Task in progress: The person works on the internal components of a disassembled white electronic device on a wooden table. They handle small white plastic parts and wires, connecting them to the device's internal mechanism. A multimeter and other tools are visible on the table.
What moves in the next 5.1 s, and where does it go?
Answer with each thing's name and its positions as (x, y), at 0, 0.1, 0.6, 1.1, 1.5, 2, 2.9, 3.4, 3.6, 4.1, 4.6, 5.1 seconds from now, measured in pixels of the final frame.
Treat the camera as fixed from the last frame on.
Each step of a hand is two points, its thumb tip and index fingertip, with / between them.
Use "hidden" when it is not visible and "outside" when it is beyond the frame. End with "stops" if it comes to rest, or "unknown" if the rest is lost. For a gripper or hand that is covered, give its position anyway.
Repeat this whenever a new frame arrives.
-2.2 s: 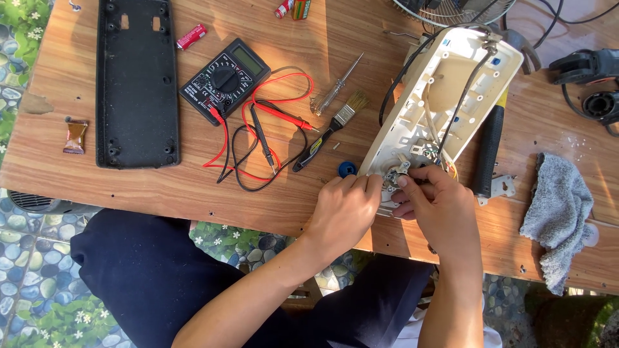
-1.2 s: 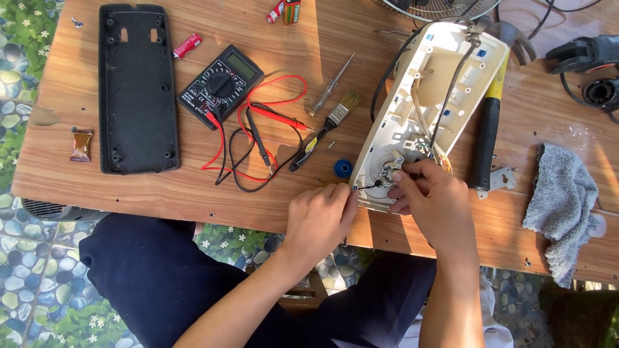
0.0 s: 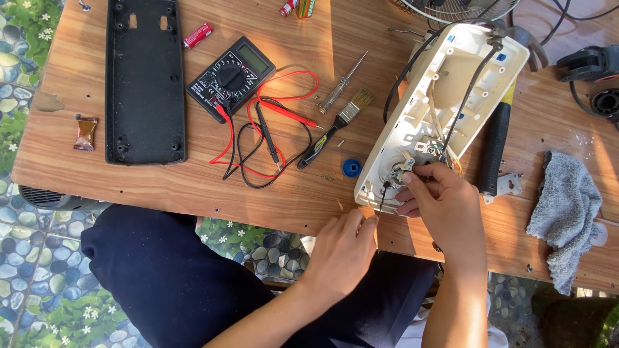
small rotary pull switch: (400, 173) (400, 173) (400, 176) (401, 177) (400, 181) (405, 192) (402, 176) (401, 175) (401, 174) (402, 174) (402, 175) (405, 170)
black braided pull cord: (383, 199) (382, 203) (380, 205) (358, 228) (360, 220) (350, 223) (363, 222) stops
left hand: (369, 231)/(372, 219) (370, 237)/(368, 238) (355, 242)/(364, 245) (330, 266)/(334, 273) (326, 262)/(328, 257) (315, 297)/(315, 286) (311, 308)/(326, 311) (285, 314)/(295, 323) (293, 321)/(293, 327) (298, 325)/(296, 327) (295, 312)/(294, 317) (396, 186)/(396, 171)
right hand: (405, 177)/(405, 179) (406, 177)/(406, 179) (406, 179)/(405, 183) (408, 180)/(407, 180) (409, 184)/(404, 181) (411, 195)/(406, 187) (414, 186)/(412, 172) (404, 188)/(409, 169) stops

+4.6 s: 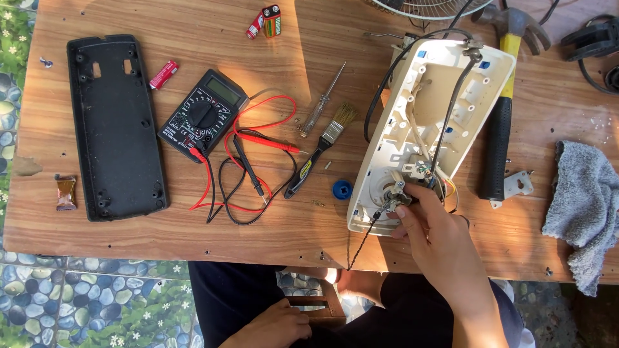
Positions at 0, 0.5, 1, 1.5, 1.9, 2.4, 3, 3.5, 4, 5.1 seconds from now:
white plastic fan base housing: (431, 131) (435, 127) (437, 122) (436, 123) (433, 126) (426, 127) (435, 131) (430, 127) (404, 125) (408, 124)
left hand: (304, 338)/(303, 342) (385, 217)/(383, 201) (372, 203)/(382, 195) (390, 198)/(385, 190) (379, 201)/(376, 210) (390, 202)/(386, 193) (381, 190)/(391, 184) (384, 192)/(394, 190) (388, 202)/(389, 199) (395, 201)/(387, 202)
right hand: (402, 211)/(403, 193) (402, 213)/(399, 190) (401, 216)/(403, 192) (400, 206)/(402, 197) (400, 206)/(399, 192) (400, 215)/(398, 191) (402, 226)/(399, 202) (400, 222)/(399, 194) (410, 216)/(399, 183) (413, 212)/(400, 187)

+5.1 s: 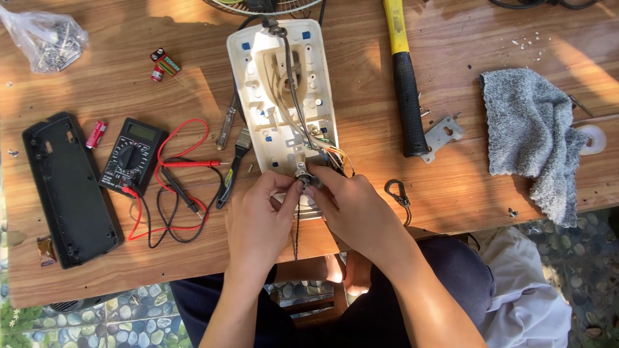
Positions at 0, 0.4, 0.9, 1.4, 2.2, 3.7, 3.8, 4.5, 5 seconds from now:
white plastic fan base housing: (286, 111) (289, 113) (298, 113) (304, 110) (304, 110) (302, 111) (299, 108) (304, 108) (308, 102)
left hand: (296, 184)/(293, 188) (296, 184)/(293, 177) (297, 183)/(298, 188) (292, 185)/(298, 177) (283, 198)/(287, 198) (289, 186)/(290, 187) (287, 186)/(284, 188) (286, 200)/(293, 193) (291, 197)/(292, 199)
right hand: (316, 190)/(303, 170) (309, 185)/(303, 174) (311, 180)/(306, 173) (308, 186)/(305, 174) (304, 188)/(303, 181) (310, 187)/(304, 174) (306, 185)/(304, 177) (301, 188)/(305, 176) (300, 188)/(305, 178)

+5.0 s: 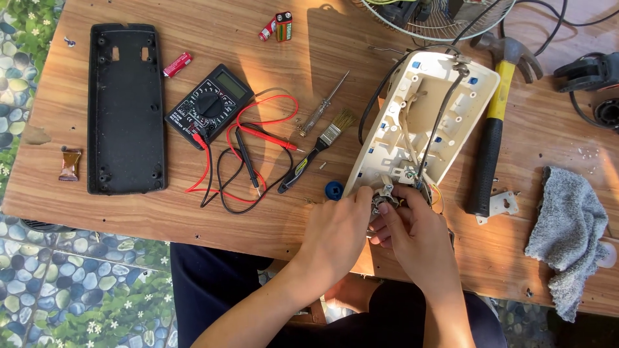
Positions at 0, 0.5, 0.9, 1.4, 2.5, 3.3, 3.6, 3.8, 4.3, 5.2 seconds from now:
left hand: (362, 209)/(361, 210) (353, 216)/(360, 215) (355, 217)/(364, 215) (359, 214)/(365, 209) (366, 208)/(372, 214) (379, 201)/(375, 210) (380, 209)/(375, 208) (375, 214)/(377, 206) (392, 245)/(381, 205) (305, 183)/(318, 173)

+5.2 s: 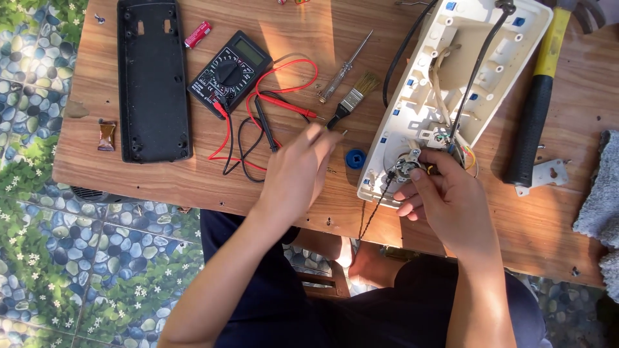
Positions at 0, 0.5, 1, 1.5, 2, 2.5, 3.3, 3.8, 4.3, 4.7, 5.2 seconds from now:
small white plastic pin: (344, 132) hidden hidden hidden (400, 191) (406, 176) hidden hidden hidden (319, 170) hidden
left hand: (324, 150)/(338, 139) (316, 161)/(341, 139) (335, 133)/(343, 127) (339, 137)/(341, 131) (393, 190)/(393, 188) (389, 181)/(404, 172) (387, 177)/(401, 174) (387, 177)/(404, 172) (402, 180)/(396, 179) (316, 171)/(314, 171) (324, 165)/(326, 164)

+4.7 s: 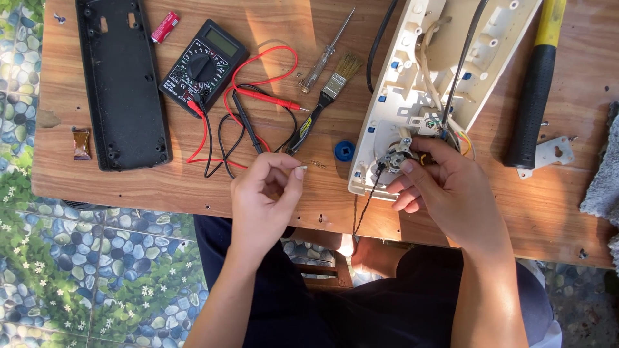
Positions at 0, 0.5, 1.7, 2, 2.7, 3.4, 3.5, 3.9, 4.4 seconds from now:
small rotary pull switch: (398, 157) (397, 157) (400, 157) (418, 157) (396, 158) stops
left hand: (300, 169)/(298, 170) (312, 161)/(313, 159) (372, 176)/(396, 160) (387, 171)/(398, 165) (351, 163)/(345, 159) (389, 160)/(393, 158) (386, 154)/(393, 156) (380, 158)/(386, 160) (377, 156)/(394, 156)
right hand: (407, 167)/(400, 150) (405, 166)/(400, 149) (403, 164)/(394, 151) (408, 165)/(395, 168) (405, 165)/(397, 148) (409, 167)/(393, 145) (410, 171)/(395, 142) (413, 170)/(407, 155) (406, 162)/(406, 157)

